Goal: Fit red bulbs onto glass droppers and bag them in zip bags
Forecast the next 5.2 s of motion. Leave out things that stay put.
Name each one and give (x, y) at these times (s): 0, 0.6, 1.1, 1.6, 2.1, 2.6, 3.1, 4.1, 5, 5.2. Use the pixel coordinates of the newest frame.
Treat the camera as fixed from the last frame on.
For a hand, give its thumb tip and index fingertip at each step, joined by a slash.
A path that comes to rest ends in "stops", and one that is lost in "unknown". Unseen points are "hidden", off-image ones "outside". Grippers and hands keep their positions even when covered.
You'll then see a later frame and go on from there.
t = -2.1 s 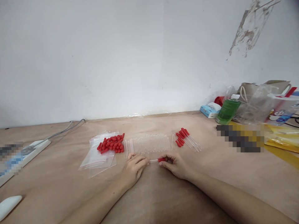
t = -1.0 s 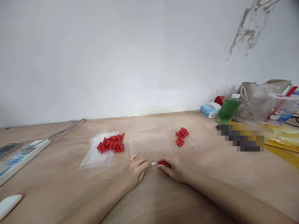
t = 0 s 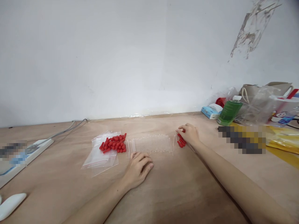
clear glass dropper tube: hidden hidden hidden (169, 142) (171, 140) (168, 131) (143, 151) (148, 158) (149, 161) (151, 158)
left hand: (152, 164)/(153, 164) (152, 164)/(153, 165) (152, 165)/(153, 164) (170, 141)/(170, 139) (175, 135)/(170, 135) (170, 128)/(167, 132) (143, 154)/(144, 155) (143, 161)/(151, 160) (146, 163)/(153, 163) (147, 163)/(153, 158)
right hand: (178, 130)/(179, 130) (185, 140)/(187, 145) (182, 140)/(186, 146) (181, 140)/(184, 146) stops

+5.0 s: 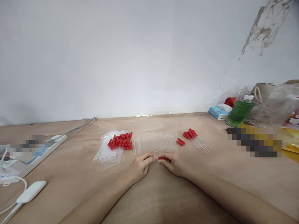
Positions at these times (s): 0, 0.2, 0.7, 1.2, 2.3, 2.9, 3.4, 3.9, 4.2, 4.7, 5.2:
red rubber bulb: (162, 159) (163, 153) (187, 120) hidden hidden hidden hidden hidden hidden hidden hidden
red rubber bulb: (182, 141) (182, 141) (182, 141) (182, 141) (182, 137) (183, 139) (167, 155) (168, 157) (168, 158) (168, 162) (176, 140)
clear glass dropper tube: hidden hidden hidden hidden (177, 154) (165, 181) (156, 155) (158, 157) (158, 159) (160, 161) (166, 149)
left hand: (151, 160)/(158, 160) (152, 161)/(159, 156) (152, 160)/(157, 158) (152, 161)/(156, 159) (177, 171)/(181, 163) (163, 177)/(164, 179) (152, 157)/(157, 154) (153, 159)/(158, 156) (153, 160)/(160, 157) (154, 163)/(161, 160) (158, 164)/(160, 150)
right hand: (160, 160)/(157, 160) (161, 155)/(158, 152) (185, 119)/(186, 119) (181, 128)/(181, 128) (182, 137)/(183, 138) (179, 141)/(177, 138) (164, 158)/(162, 156) (164, 160)/(162, 158) (165, 160)/(163, 160) (166, 163)/(163, 163) (167, 150)/(165, 145)

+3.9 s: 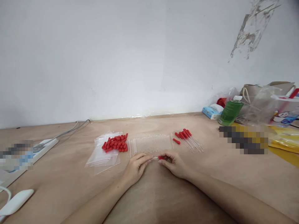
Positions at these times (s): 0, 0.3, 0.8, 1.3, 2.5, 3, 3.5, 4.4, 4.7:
red rubber bulb: (162, 158) (163, 159) (163, 163) (170, 141) hidden hidden hidden hidden hidden
clear glass dropper tube: (153, 159) (154, 160) (155, 163) (161, 150) hidden hidden hidden hidden hidden
red rubber bulb: (177, 141) (177, 141) (177, 141) hidden (176, 134) (153, 155) (151, 160) (153, 160) (151, 163)
clear glass dropper tube: hidden hidden hidden hidden hidden hidden (171, 142) (164, 159) (162, 163)
left hand: (149, 161)/(154, 158) (148, 162)/(155, 158) (150, 165)/(156, 161) (153, 166)/(156, 151) (153, 165)/(157, 161) (152, 161)/(152, 155) (150, 161)/(154, 158) (154, 163)/(157, 159) (154, 164)/(156, 163)
right hand: (159, 161)/(157, 159) (161, 161)/(158, 161) (161, 164)/(158, 164) (162, 151)/(160, 146) (175, 136)/(177, 138) (151, 154)/(152, 155) (170, 139)/(172, 140) (168, 162)/(163, 160) (167, 166)/(161, 164)

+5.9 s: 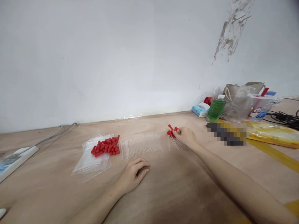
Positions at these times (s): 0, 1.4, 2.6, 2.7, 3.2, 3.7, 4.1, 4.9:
red rubber bulb: hidden hidden hidden hidden (116, 139) (142, 156) (143, 158) (142, 163)
clear glass dropper tube: hidden (166, 141) (153, 153) (153, 154) (153, 156) (155, 154) (153, 158) (152, 161)
left hand: (148, 170)/(152, 168) (148, 169)/(152, 168) (116, 146)/(118, 150) (115, 145)/(117, 148) (115, 141)/(115, 141) (143, 161)/(144, 155) (144, 162)/(146, 157) (145, 164)/(147, 163)
right hand: (174, 132)/(177, 137) (167, 139)/(170, 141) (158, 158)/(153, 155) (158, 158)/(153, 156) (158, 159)/(154, 159) (158, 157)/(156, 158) (157, 160)/(155, 161) (156, 163)/(154, 165)

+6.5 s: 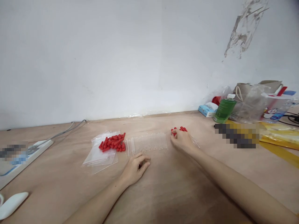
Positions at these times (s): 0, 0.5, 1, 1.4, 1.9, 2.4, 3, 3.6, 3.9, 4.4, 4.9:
red rubber bulb: hidden hidden hidden hidden hidden hidden hidden (141, 152) (143, 156) (144, 158) (146, 161)
clear glass dropper tube: hidden hidden hidden hidden (166, 141) (166, 135) (158, 150) (156, 149) (154, 154) (154, 157) (154, 160)
left hand: (149, 162)/(152, 159) (149, 162)/(152, 162) (149, 162)/(152, 162) (149, 162)/(152, 161) (149, 162)/(152, 162) (132, 142)/(131, 143) (128, 136)/(125, 133) (142, 155)/(144, 153) (145, 157)/(147, 156) (145, 159)/(148, 160) (148, 162)/(149, 163)
right hand: (174, 136)/(173, 137) (177, 131)/(179, 132) (186, 135)/(187, 132) (184, 131)/(187, 130) (166, 141)/(167, 140) (166, 137)/(164, 135) (163, 152)/(157, 149) (162, 152)/(157, 150) (159, 156)/(154, 155) (159, 158)/(152, 157) (159, 160)/(155, 161)

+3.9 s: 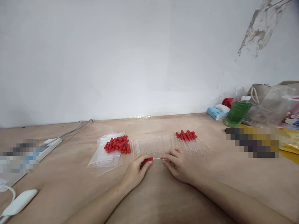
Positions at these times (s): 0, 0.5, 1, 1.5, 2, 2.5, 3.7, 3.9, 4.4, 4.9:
red rubber bulb: (148, 160) (149, 163) (151, 166) (152, 165) (181, 135) hidden hidden hidden hidden hidden
clear glass dropper tube: (160, 159) (160, 162) (160, 165) (160, 165) hidden hidden hidden hidden hidden hidden
red rubber bulb: hidden hidden hidden hidden hidden hidden hidden (120, 134) (129, 133) (153, 158)
clear glass dropper tube: hidden hidden hidden hidden hidden (175, 143) (169, 148) (169, 149) (171, 146) (165, 155)
left hand: (151, 161)/(153, 160) (151, 163)/(154, 164) (153, 167)/(155, 168) (153, 167)/(156, 163) (152, 166)/(155, 162) (152, 166)/(155, 167) (121, 134)/(122, 134) (120, 133)/(122, 133) (127, 135)/(130, 132) (154, 161)/(156, 157)
right hand: (165, 161)/(160, 159) (166, 163)/(158, 162) (165, 165)/(161, 166) (163, 166)/(162, 169) (180, 137)/(184, 142) (177, 143)/(180, 147) (173, 154)/(175, 157) (174, 154)/(175, 157) (175, 151)/(174, 152) (172, 158)/(167, 157)

